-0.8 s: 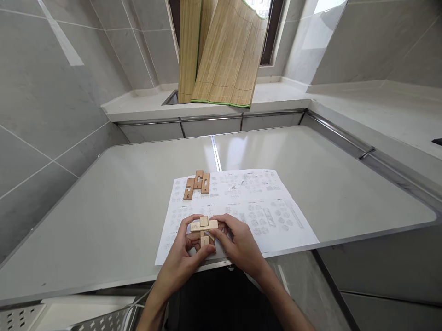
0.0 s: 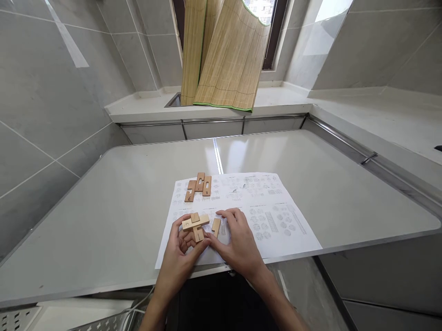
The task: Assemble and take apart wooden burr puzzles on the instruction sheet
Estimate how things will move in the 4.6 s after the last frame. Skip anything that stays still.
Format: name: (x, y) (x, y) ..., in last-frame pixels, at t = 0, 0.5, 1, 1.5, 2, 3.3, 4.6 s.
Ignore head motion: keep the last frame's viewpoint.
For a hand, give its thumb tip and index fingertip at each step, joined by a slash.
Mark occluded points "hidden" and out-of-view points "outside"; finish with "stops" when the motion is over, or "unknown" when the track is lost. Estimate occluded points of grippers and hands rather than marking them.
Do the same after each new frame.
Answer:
light wooden burr puzzle assembly: (197, 225) (197, 226) (197, 225) (199, 226) (205, 232) (204, 237) (267, 179)
left hand: (208, 236)/(191, 217) (208, 236)/(192, 217) (208, 236)/(192, 217) (212, 237)/(194, 216) (214, 242)/(201, 220) (211, 249)/(201, 219) (209, 238)/(206, 223)
right hand: (211, 232)/(216, 215) (210, 233)/(214, 223) (220, 224)/(216, 219) (217, 225)/(219, 222) (214, 230)/(218, 227) (213, 231)/(217, 245) (272, 177)/(277, 189)

